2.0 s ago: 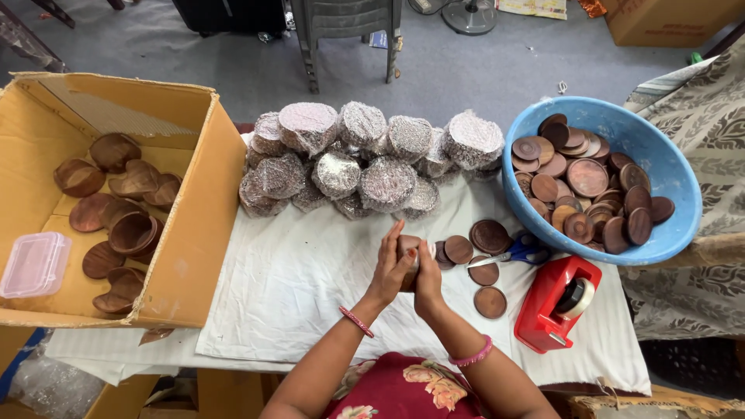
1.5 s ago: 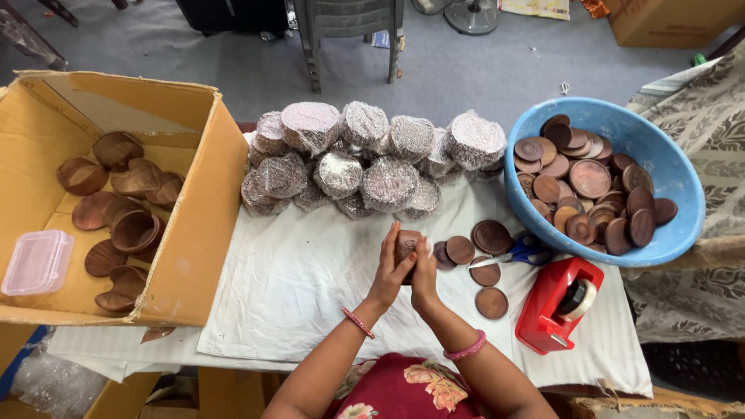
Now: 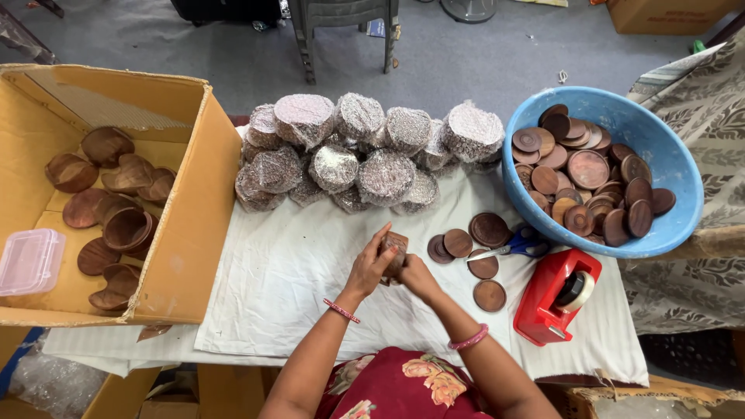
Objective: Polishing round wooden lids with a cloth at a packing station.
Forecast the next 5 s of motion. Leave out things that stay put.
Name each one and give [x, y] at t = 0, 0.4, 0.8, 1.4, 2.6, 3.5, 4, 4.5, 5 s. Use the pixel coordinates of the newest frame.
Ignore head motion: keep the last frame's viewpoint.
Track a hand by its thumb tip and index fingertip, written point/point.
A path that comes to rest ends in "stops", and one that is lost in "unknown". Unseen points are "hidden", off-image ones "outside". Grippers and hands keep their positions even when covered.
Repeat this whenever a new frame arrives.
white polishing cloth: hidden [410, 254] [411, 239] [418, 243] [417, 246] [417, 242] [421, 250] [411, 238] [395, 254]
left hand: [392, 248]/[389, 223] [377, 242]/[384, 224] [399, 269]/[394, 237] [400, 265]/[393, 230] [409, 270]/[393, 231] [390, 273]/[399, 239] [400, 271]/[396, 236] [396, 248]/[400, 235] [391, 243]/[393, 241]
right hand: [397, 263]/[395, 259] [410, 255]/[407, 245] [407, 252]/[410, 230] [412, 249]/[416, 231] [412, 258]/[416, 232] [414, 255]/[414, 232] [419, 257]/[418, 236] [407, 251]/[420, 229] [393, 265]/[395, 251]

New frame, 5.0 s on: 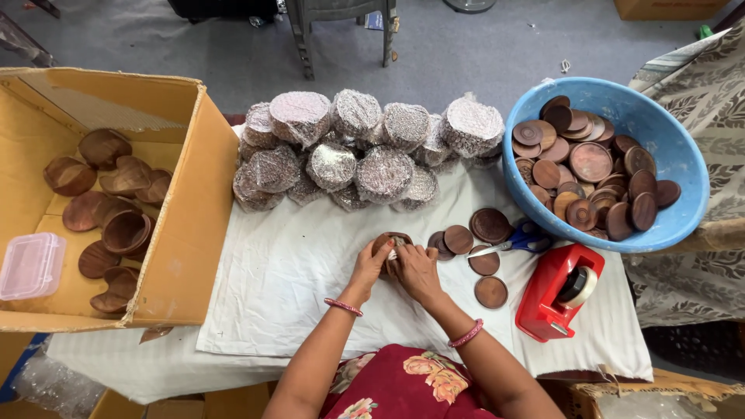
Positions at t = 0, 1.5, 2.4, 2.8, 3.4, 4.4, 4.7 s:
notched round wooden holder: [391, 251] [386, 257] [390, 256] [380, 258] [383, 258] [336, 237] [336, 237]
white polishing cloth: [393, 253] [401, 249] [398, 248] [403, 263] [396, 267] [395, 273] [385, 259]
dark round wooden lid: [490, 225] [490, 225] [490, 225] [490, 225] [490, 225] [393, 255] [392, 255]
left hand: [390, 242]/[392, 239] [393, 265]/[388, 236] [391, 264]/[391, 234] [373, 252]/[368, 236] [378, 236]/[374, 235] [383, 248]/[399, 251] [375, 245]/[397, 246]
right hand: [391, 264]/[394, 250] [405, 255]/[401, 231] [397, 253]/[396, 231] [407, 261]/[414, 240] [410, 278]/[400, 269] [411, 275]/[399, 263] [387, 265]/[391, 241]

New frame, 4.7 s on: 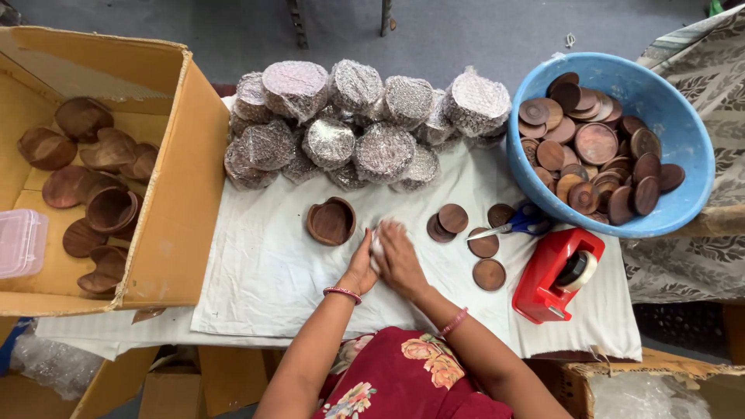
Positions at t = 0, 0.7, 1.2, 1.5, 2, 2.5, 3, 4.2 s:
left hand: [369, 231]/[390, 232] [356, 229]/[385, 230] [352, 229]/[385, 231] [360, 233]/[380, 231] [367, 236]/[384, 238] stops
right hand: [381, 252]/[386, 227] [372, 258]/[379, 227] [379, 274]/[373, 245] [370, 273]/[368, 244] [369, 283]/[373, 254] [374, 277]/[373, 255] [379, 276]/[373, 260] [370, 259]/[368, 243]

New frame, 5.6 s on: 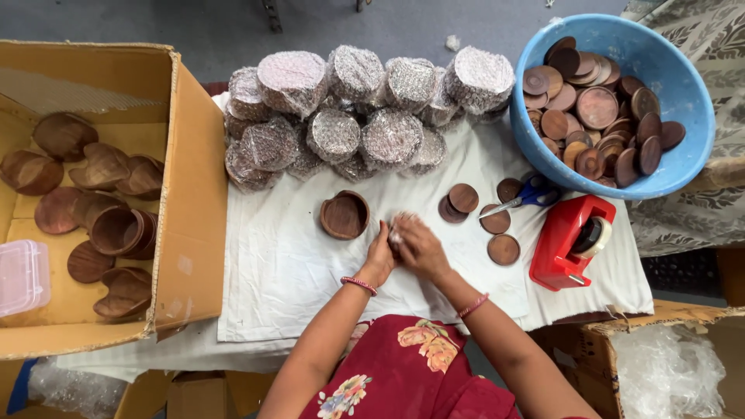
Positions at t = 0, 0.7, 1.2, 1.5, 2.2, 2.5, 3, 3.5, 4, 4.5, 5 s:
white polishing cloth: [397, 232] [424, 233] [412, 235] [408, 231] [419, 233] [420, 218] [412, 241] [408, 238] [405, 218] [408, 262] [398, 237]
dark round wooden lid: hidden [407, 223] [401, 228] [402, 228] [403, 228] [406, 235] [404, 229] [400, 234] [395, 235] [403, 233] [395, 235]
right hand: [404, 238]/[402, 223] [425, 234]/[424, 218] [380, 264]/[378, 230] [385, 252]/[389, 216] [392, 263]/[387, 236] [411, 217]/[419, 202] [404, 264]/[397, 249] [400, 274]/[392, 248] [393, 236]/[398, 207] [415, 254]/[402, 245] [393, 247]/[402, 214]

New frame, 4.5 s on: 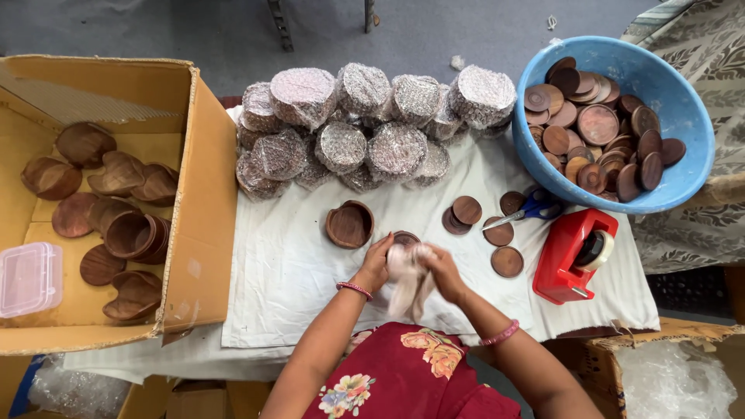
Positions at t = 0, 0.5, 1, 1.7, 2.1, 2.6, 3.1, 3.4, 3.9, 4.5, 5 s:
white polishing cloth: [409, 275] [399, 249] [401, 270] [400, 250] [410, 252] [397, 253] [399, 250] [399, 248] [415, 242] [411, 239] [396, 244]
right hand: [416, 266]/[403, 258] [394, 260]/[404, 227] [407, 285]/[398, 254] [393, 271]/[394, 242] [409, 255]/[413, 232] [402, 285]/[390, 262] [400, 275]/[392, 254] [397, 274]/[389, 256] [407, 246]/[415, 224] [414, 243]/[415, 219] [390, 260]/[389, 232]

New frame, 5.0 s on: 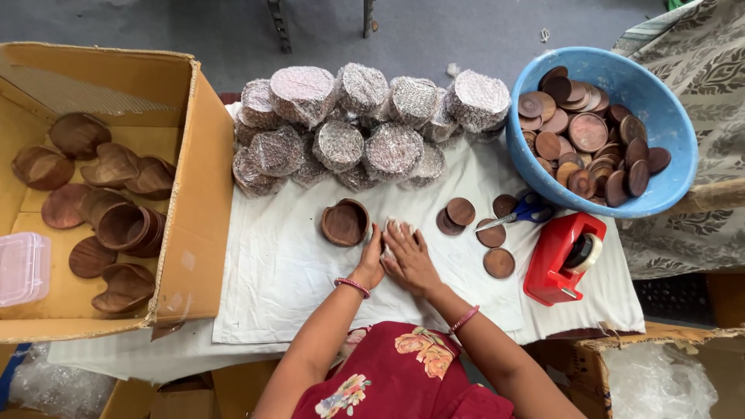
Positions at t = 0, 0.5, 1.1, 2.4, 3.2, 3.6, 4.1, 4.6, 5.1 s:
white polishing cloth: [392, 243] [401, 247] [401, 245] [410, 261] [408, 242] [415, 254] [413, 249] [408, 262] [415, 261]
dark round wooden lid: hidden hidden [395, 244] [399, 257] [400, 243] [402, 239] [403, 231] [353, 226] [359, 228]
left hand: [374, 225]/[392, 227] [384, 225]/[395, 224] [377, 226]/[397, 230] [398, 259]/[398, 247] [392, 242]/[396, 238] [404, 248]/[401, 236] [404, 239]/[399, 228] [350, 221]/[338, 206] [375, 252]/[354, 200]
right hand: [386, 259]/[386, 231] [415, 254]/[400, 243] [396, 245]/[405, 216] [408, 262]/[413, 244] [404, 247]/[408, 230] [418, 239]/[416, 238] [421, 234]/[414, 236] [412, 249]/[411, 253] [421, 247]/[419, 247]

